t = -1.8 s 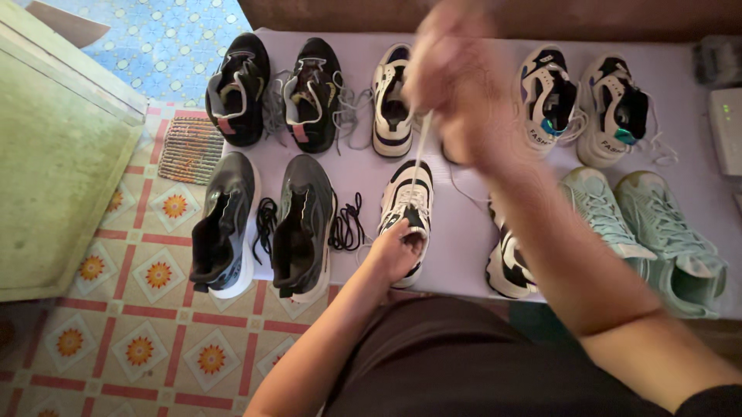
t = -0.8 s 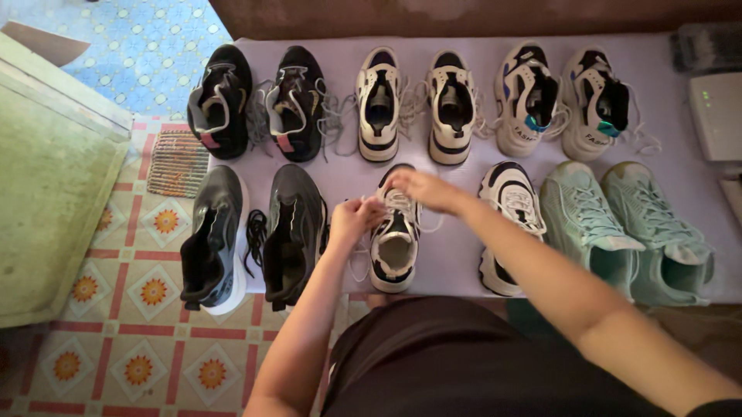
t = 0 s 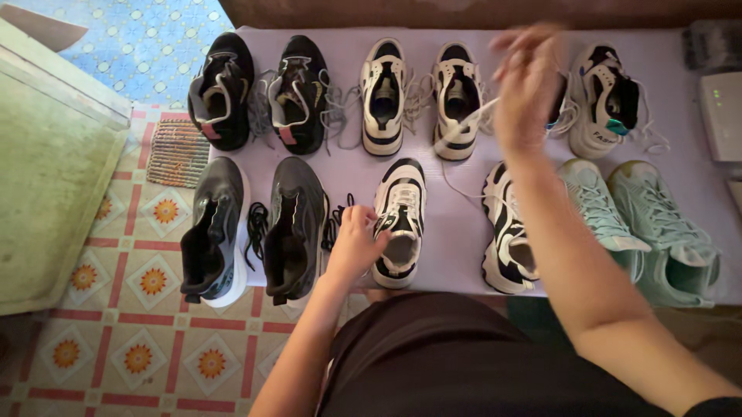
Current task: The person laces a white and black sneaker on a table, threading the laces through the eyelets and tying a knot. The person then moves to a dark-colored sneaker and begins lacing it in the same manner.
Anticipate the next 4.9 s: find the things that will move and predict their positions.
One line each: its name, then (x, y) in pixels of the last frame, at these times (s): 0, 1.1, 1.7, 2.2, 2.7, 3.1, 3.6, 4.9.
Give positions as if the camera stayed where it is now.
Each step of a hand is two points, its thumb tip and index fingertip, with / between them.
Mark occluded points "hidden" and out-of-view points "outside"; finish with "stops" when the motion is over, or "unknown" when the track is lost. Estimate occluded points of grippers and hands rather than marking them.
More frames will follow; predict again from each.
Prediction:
white shoelace: (408, 195) (382, 212) (385, 216) stops
right hand: (508, 48)/(500, 50) (393, 207)/(393, 202) (396, 206)/(396, 206) (394, 205)/(391, 208) (395, 205)/(392, 206) (394, 206)/(390, 208) (392, 208)/(387, 210) (391, 210)/(383, 211)

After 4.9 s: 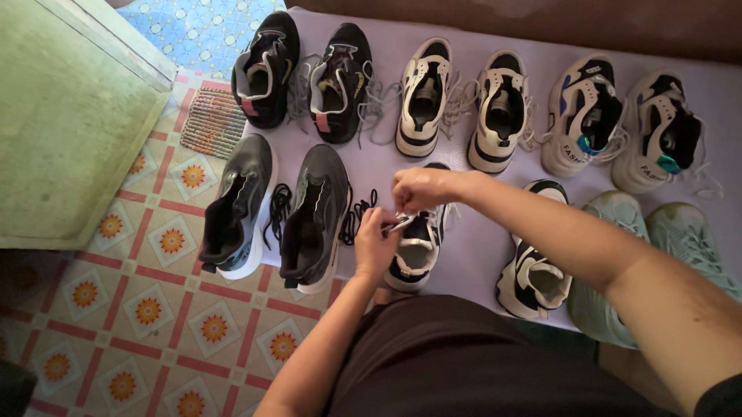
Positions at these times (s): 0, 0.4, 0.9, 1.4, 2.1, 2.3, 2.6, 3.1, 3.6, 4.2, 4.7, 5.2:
white shoelace: (401, 219) (399, 223) (399, 223) (399, 221) (398, 212) (392, 213) (391, 214) (412, 203) (412, 205) (384, 191) (373, 190) (393, 204)
white and black sneaker: (417, 231) (417, 232) (416, 233) (414, 232) (413, 231) (413, 228) (410, 220) stops
left hand: (396, 230)/(392, 221) (396, 230)/(390, 221) (395, 229)/(391, 222) (396, 226)/(389, 219) (340, 143)/(366, 152) (326, 150)/(347, 158) (345, 206)/(346, 217) (403, 216)/(396, 212) (400, 224)/(391, 221) (277, 105)/(295, 110) (130, 59)/(138, 67) (365, 161)/(379, 150)
right hand: (409, 211)/(400, 211) (401, 219)/(400, 219) (415, 218)/(404, 218) (399, 212)/(395, 210) (404, 226)/(422, 190) (411, 251)/(432, 219) (416, 243)/(439, 224) (427, 223)/(440, 220) (434, 221)/(422, 214) (427, 219)/(445, 203) (433, 220)/(441, 207) (432, 221)/(442, 209)

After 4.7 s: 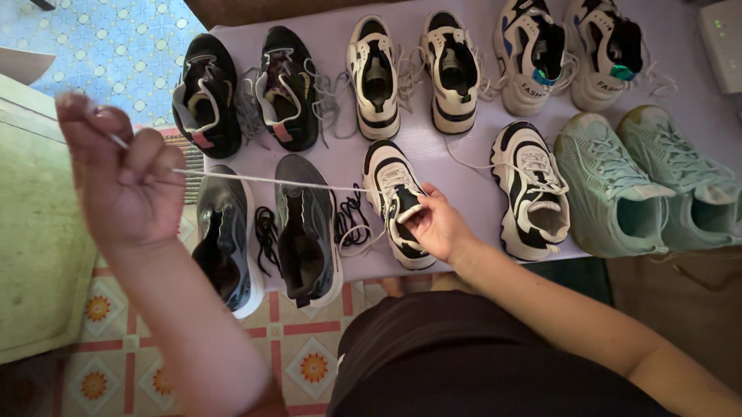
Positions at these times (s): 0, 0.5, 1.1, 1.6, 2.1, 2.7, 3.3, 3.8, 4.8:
white shoelace: (362, 190) (383, 198) (401, 185) (402, 181) (404, 184) (404, 180) (406, 180) (412, 191) (414, 160)
left hand: (71, 131)/(83, 138) (342, 164)/(353, 150) (395, 194)/(392, 186) (398, 188)/(385, 175) (401, 191)/(391, 190) (402, 192)/(397, 190) (402, 188)/(395, 179) (403, 190)/(403, 176) (447, 36)/(449, 58)

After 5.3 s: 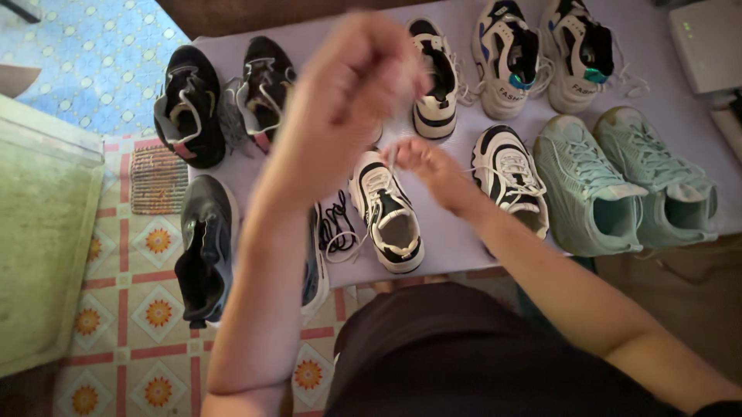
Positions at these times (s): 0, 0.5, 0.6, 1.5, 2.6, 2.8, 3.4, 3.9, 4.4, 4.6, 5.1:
white shoelace: (385, 176) (403, 186) (405, 185) (391, 197) (388, 198) (391, 190) (380, 185) (397, 185) (411, 200) (409, 203) (384, 202)
white and black sneaker: (387, 212) (392, 215) (392, 215) (388, 215) (388, 214) (390, 215) (390, 214) (402, 220) (391, 214) stops
left hand: (394, 77)/(404, 76) (390, 187)/(381, 198) (401, 201)/(387, 211) (400, 213)/(391, 206) (399, 210)/(391, 208) (396, 205)/(386, 205) (293, 137)/(302, 155) (341, 119)/(354, 131) (393, 220)/(376, 217) (390, 221)/(376, 216) (371, 216)/(368, 220)
right hand: (400, 149)/(385, 153) (515, 17)/(518, 19) (515, 18)/(519, 21) (406, 197)/(405, 191) (402, 202)/(400, 197) (404, 197)/(399, 193) (401, 235)/(395, 190) (429, 149)/(398, 162) (475, 78)/(466, 100) (505, 34)/(495, 65) (387, 183)/(386, 180)

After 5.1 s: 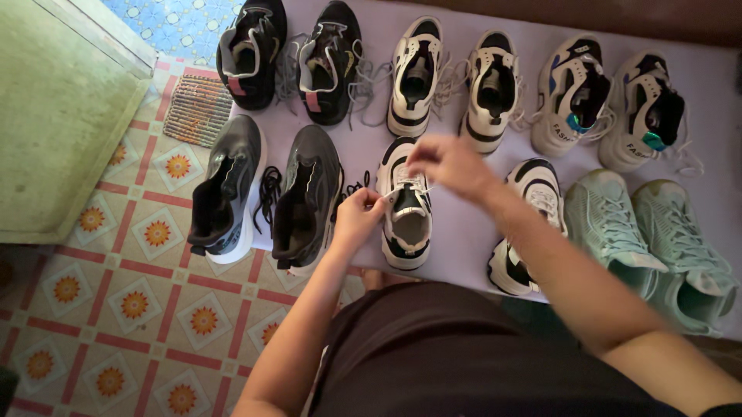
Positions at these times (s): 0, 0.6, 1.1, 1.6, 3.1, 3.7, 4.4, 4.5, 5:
white shoelace: (401, 189) (393, 194) (395, 193) (398, 192) (407, 195) (410, 189) (390, 185) (390, 186) (430, 198)
left hand: (384, 200)/(380, 203) (383, 199)/(381, 204) (384, 200)/(383, 205) (387, 203)/(392, 194) (388, 189)/(385, 189) (380, 191)/(374, 185) (145, 95)/(160, 105) (134, 94)/(148, 105) (419, 191)/(424, 183)
right hand: (410, 171)/(409, 167) (399, 202)/(403, 195) (404, 203)/(406, 200) (399, 205)/(404, 199) (424, 207)/(433, 199) (432, 202)/(434, 204) (434, 198)/(434, 199) stops

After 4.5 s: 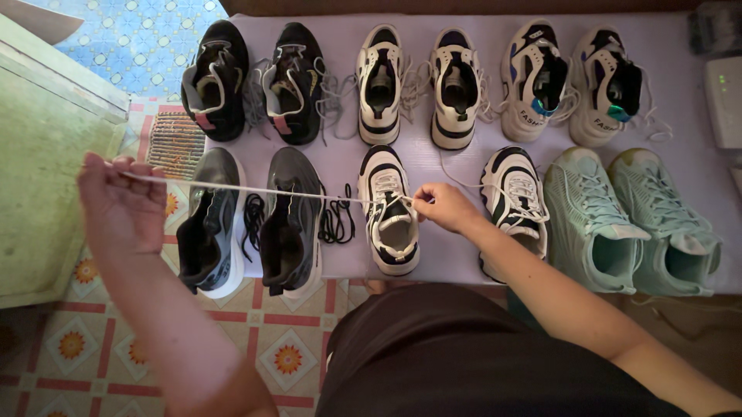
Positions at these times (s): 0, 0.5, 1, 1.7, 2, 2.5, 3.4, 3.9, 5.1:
white shoelace: (369, 200) (410, 205) (412, 199) (408, 200) (406, 201) (414, 209) (386, 199) stops
left hand: (95, 155)/(111, 162) (398, 201)/(401, 193) (411, 203)/(402, 187) (412, 201)/(390, 188) (401, 221)/(377, 188) (378, 233)/(368, 230) (379, 199)/(377, 193) (378, 191)/(378, 188) (379, 204)/(379, 197)
right hand: (414, 204)/(415, 206) (419, 205)/(416, 209) (420, 203)/(416, 209) (418, 206)/(414, 205) (476, 144)/(466, 159) (639, 37)/(628, 50) (394, 194)/(393, 188) (395, 191)/(396, 193) (401, 200)/(400, 196)

